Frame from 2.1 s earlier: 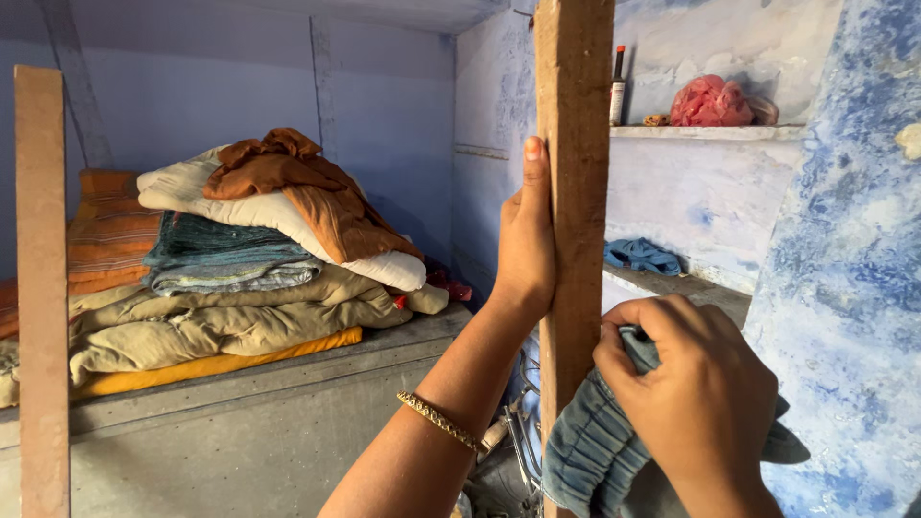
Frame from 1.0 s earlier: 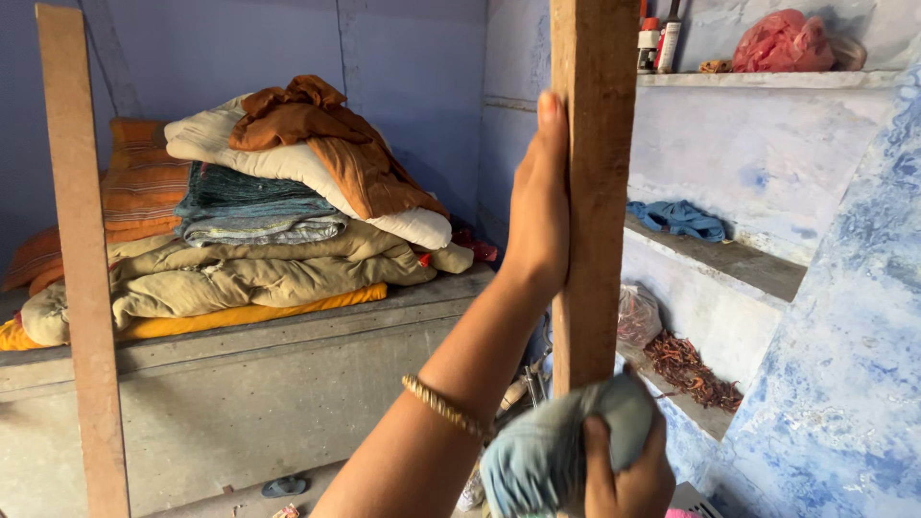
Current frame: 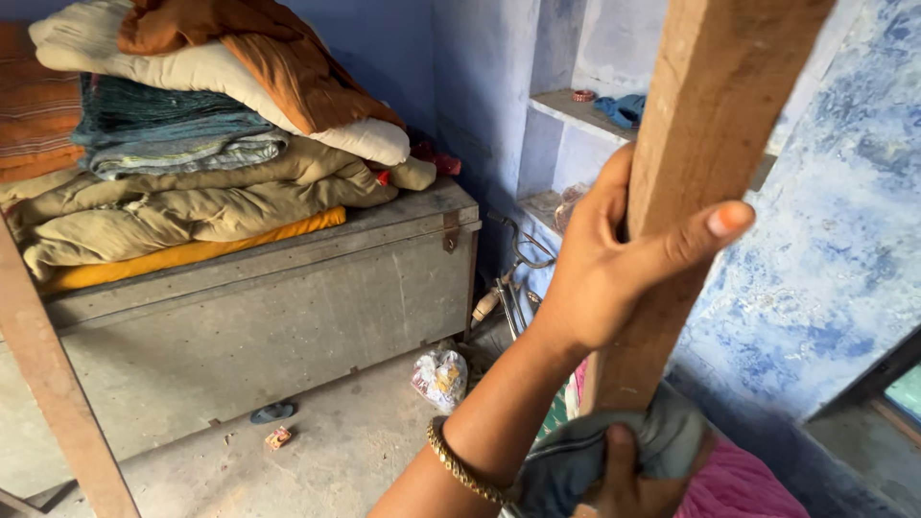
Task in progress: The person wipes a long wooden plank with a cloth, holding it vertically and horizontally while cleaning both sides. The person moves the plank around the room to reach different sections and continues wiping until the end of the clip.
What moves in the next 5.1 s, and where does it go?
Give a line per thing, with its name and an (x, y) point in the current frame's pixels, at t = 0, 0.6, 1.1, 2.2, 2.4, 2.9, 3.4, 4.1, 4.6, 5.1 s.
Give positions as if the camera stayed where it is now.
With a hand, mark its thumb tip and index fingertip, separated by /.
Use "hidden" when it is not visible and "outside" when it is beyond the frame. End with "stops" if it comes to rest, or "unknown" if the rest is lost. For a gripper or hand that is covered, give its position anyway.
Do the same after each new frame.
long wooden plank with holes: (688, 194) (666, 169) (551, 242) (658, 341) (661, 355) (669, 331) (682, 234) (627, 366) (654, 380) (632, 359)
blue denim cloth: (604, 458) (611, 408) (553, 458) (607, 476) (605, 475) (602, 495) (669, 369) (596, 482) (634, 439) (596, 499)
left hand: (741, 219)/(696, 165) (670, 225)/(680, 234) (559, 186)/(584, 218) (742, 181)/(666, 193) (759, 204)/(664, 203) (750, 282)/(705, 195) (738, 235)/(680, 202) (697, 217)/(643, 191) (726, 229)/(666, 206) (668, 403)/(615, 317)
right hand: (624, 424)/(685, 410) (616, 360)/(664, 301) (543, 444)/(578, 407) (573, 450)/(634, 435) (585, 457)/(641, 437) (596, 476)/(609, 423) (599, 356)/(701, 309) (550, 458)/(614, 433) (585, 423)/(660, 393) (566, 482)/(640, 451)

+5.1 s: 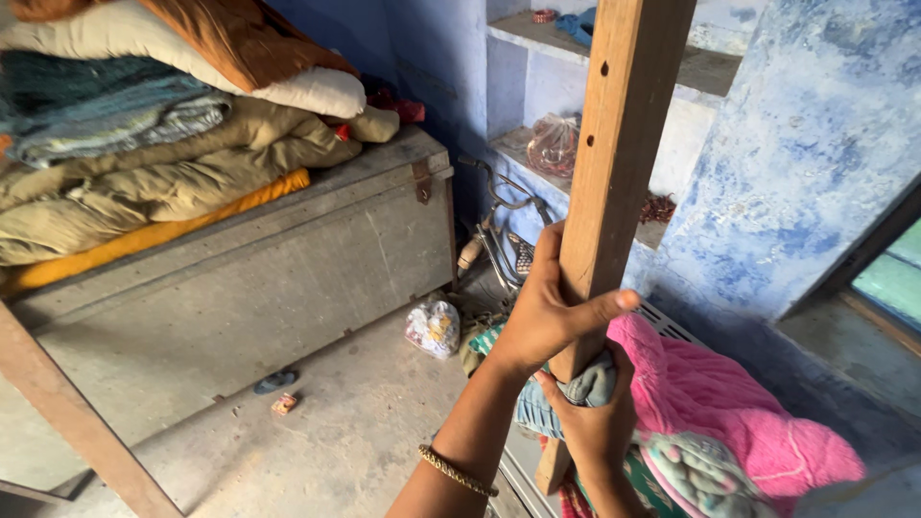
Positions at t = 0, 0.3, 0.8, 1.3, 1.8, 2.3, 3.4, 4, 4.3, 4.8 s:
long wooden plank with holes: (600, 252) (589, 243) (616, 252) (619, 241) (659, 245) (645, 262) (619, 268) (608, 260) (583, 256) (601, 252)
blue denim cloth: (568, 391) (568, 405) (599, 400) (578, 428) (619, 393) (602, 423) (602, 442) (601, 422) (617, 374) (574, 411)
left hand: (635, 293)/(585, 210) (611, 290)/(584, 252) (636, 315)/(603, 272) (644, 297)/(604, 257) (681, 299)/(638, 240) (649, 320)/(647, 250) (652, 288)/(620, 243) (644, 276)/(605, 241) (619, 269)/(577, 241) (634, 285)/(596, 245)
right hand: (541, 379)/(611, 345) (529, 396)/(595, 354) (546, 386)/(620, 358) (544, 416)/(596, 379) (568, 387)/(635, 347) (603, 401)/(625, 386) (600, 406)/(617, 407) (602, 387)/(620, 390) (612, 362)/(655, 344) (544, 396)/(583, 378)

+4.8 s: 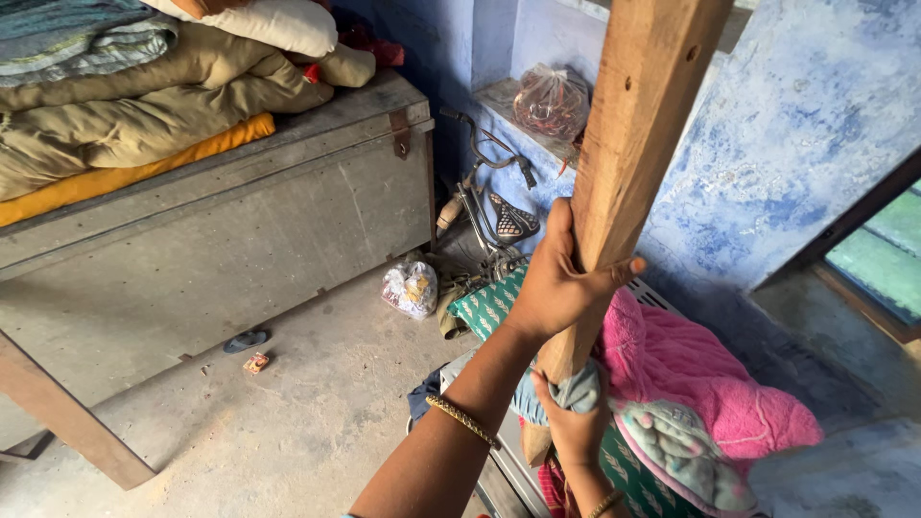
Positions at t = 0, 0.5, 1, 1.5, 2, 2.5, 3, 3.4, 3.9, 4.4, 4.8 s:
long wooden plank with holes: (606, 230) (657, 247) (632, 247) (594, 255) (541, 267) (476, 259) (457, 274) (475, 265) (495, 254) (519, 256) (501, 253)
blue denim cloth: (564, 393) (614, 370) (562, 421) (567, 417) (566, 409) (523, 443) (513, 421) (529, 451) (526, 437) (527, 455) (521, 448)
left hand: (641, 268)/(600, 221) (678, 307)/(643, 254) (663, 303)/(643, 236) (603, 309)/(571, 278) (489, 292)/(537, 293) (497, 271)/(515, 288) (503, 279)/(514, 348) (512, 297)/(528, 337) (468, 312)/(505, 300) (479, 291)/(529, 285) (466, 292)/(510, 281)
right hand: (533, 376)/(575, 359) (571, 360)/(640, 335) (535, 408)/(571, 389) (534, 415)/(576, 386) (528, 397)/(577, 362) (499, 439)/(529, 419) (473, 415)/(526, 377) (503, 444)/(531, 422) (506, 441)/(540, 404) (517, 463)/(541, 416) (514, 453)/(534, 405)

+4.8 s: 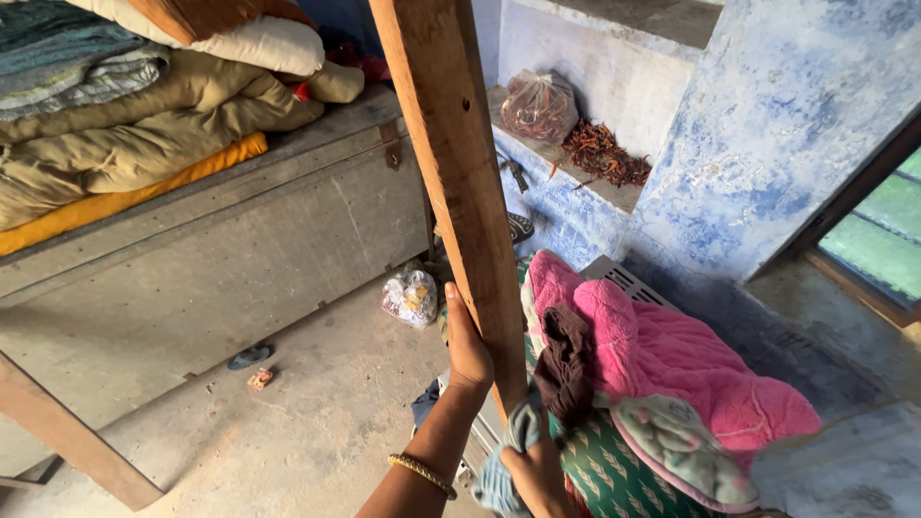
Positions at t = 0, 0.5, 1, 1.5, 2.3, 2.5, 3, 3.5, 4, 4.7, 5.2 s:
long wooden plank with holes: (481, 252) (462, 260) (436, 264) (450, 287) (494, 273) (484, 267) (484, 270) (442, 267) (431, 271) (453, 266) (461, 266)
blue denim cloth: (517, 443) (531, 463) (551, 416) (540, 429) (538, 442) (536, 437) (537, 435) (507, 406) (509, 452) (487, 416) (510, 423)
left hand: (448, 291)/(492, 279) (431, 295)/(468, 277) (410, 296)/(476, 297) (438, 298)/(495, 330) (465, 279)/(512, 287) (459, 275)/(514, 300) (457, 276)/(512, 295) (409, 284)/(452, 272) (406, 294)/(452, 284) (422, 287)/(462, 274) (429, 280)/(480, 275)
right hand: (510, 449)/(529, 401) (523, 473)/(528, 428) (530, 413)/(552, 392) (513, 437)/(518, 385) (526, 429)/(531, 402) (525, 425)/(533, 398) (525, 425)/(533, 397) (490, 407)/(513, 379) (502, 461)/(520, 418) (489, 433)/(516, 368) (510, 438)/(517, 377)

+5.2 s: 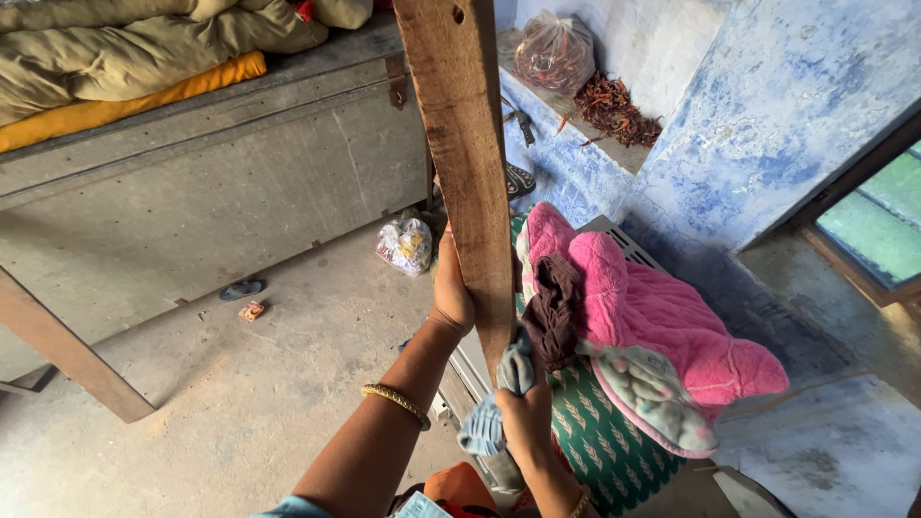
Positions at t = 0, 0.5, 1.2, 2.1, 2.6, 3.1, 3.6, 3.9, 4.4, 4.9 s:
long wooden plank with holes: (481, 216) (469, 218) (420, 248) (271, 369) (388, 343) (476, 313) (520, 295) (477, 291) (402, 302) (329, 385)
blue denim cloth: (505, 381) (505, 402) (559, 398) (471, 331) (509, 296) (580, 298) (758, 185) (680, 152) (483, 133) (235, 315)
left hand: (445, 226)/(499, 229) (437, 231)/(481, 224) (401, 256)/(462, 275) (210, 393)/(219, 359) (285, 371)/(300, 342) (345, 357)/(354, 324) (392, 334)/(406, 314) (389, 334)/(398, 314) (348, 366)/(355, 343) (290, 390)/(280, 376)
right hand: (503, 395)/(519, 337) (502, 404)/(517, 356) (563, 406)/(584, 381) (437, 359)/(418, 308) (474, 333)/(450, 297) (615, 341)/(593, 296) (736, 214)/(838, 106) (658, 167)/(726, 108) (495, 162)/(512, 124) (242, 348)/(247, 307)

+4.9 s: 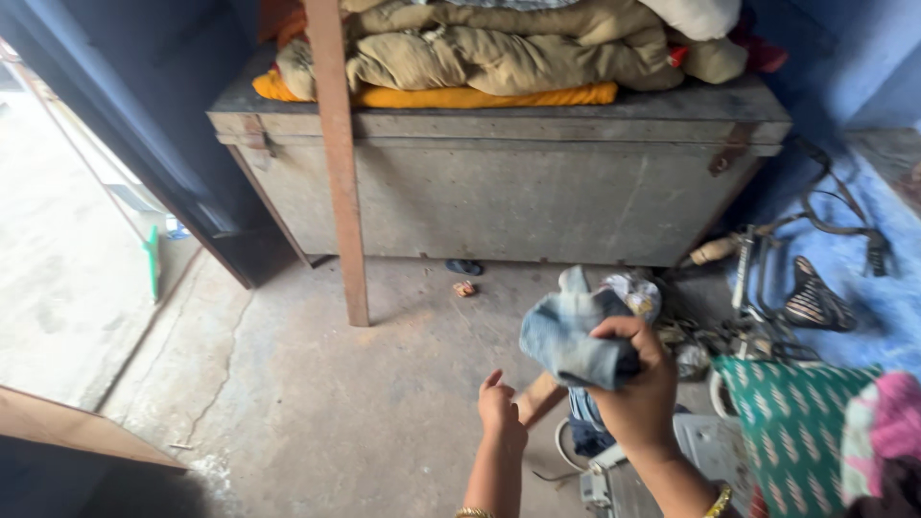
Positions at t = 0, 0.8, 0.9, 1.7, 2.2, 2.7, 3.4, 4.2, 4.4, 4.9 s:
long wooden plank with holes: (538, 401) (536, 396) (540, 392) (565, 378) (564, 356) (561, 359) (553, 359) (521, 353) (529, 348) (530, 343)
blue denim cloth: (576, 335) (664, 329) (668, 327) (621, 311) (606, 312) (602, 298) (601, 309) (537, 389) (529, 387) (525, 392)
left hand: (507, 386)/(499, 367) (565, 343)/(533, 296) (546, 331)/(534, 291) (553, 285)/(562, 277) (564, 279)/(555, 254) (574, 278)/(573, 259) (563, 283)/(563, 259) (534, 246)/(534, 280) (542, 248)/(540, 286) (532, 245)/(539, 279)
right hand: (565, 366)/(593, 335) (670, 323)/(703, 303) (672, 327)/(708, 303) (629, 338)/(649, 302) (616, 329)/(611, 293) (616, 310)/(605, 292) (613, 328)/(604, 305) (538, 390)/(537, 369) (527, 395)/(527, 392) (506, 407)/(512, 379)

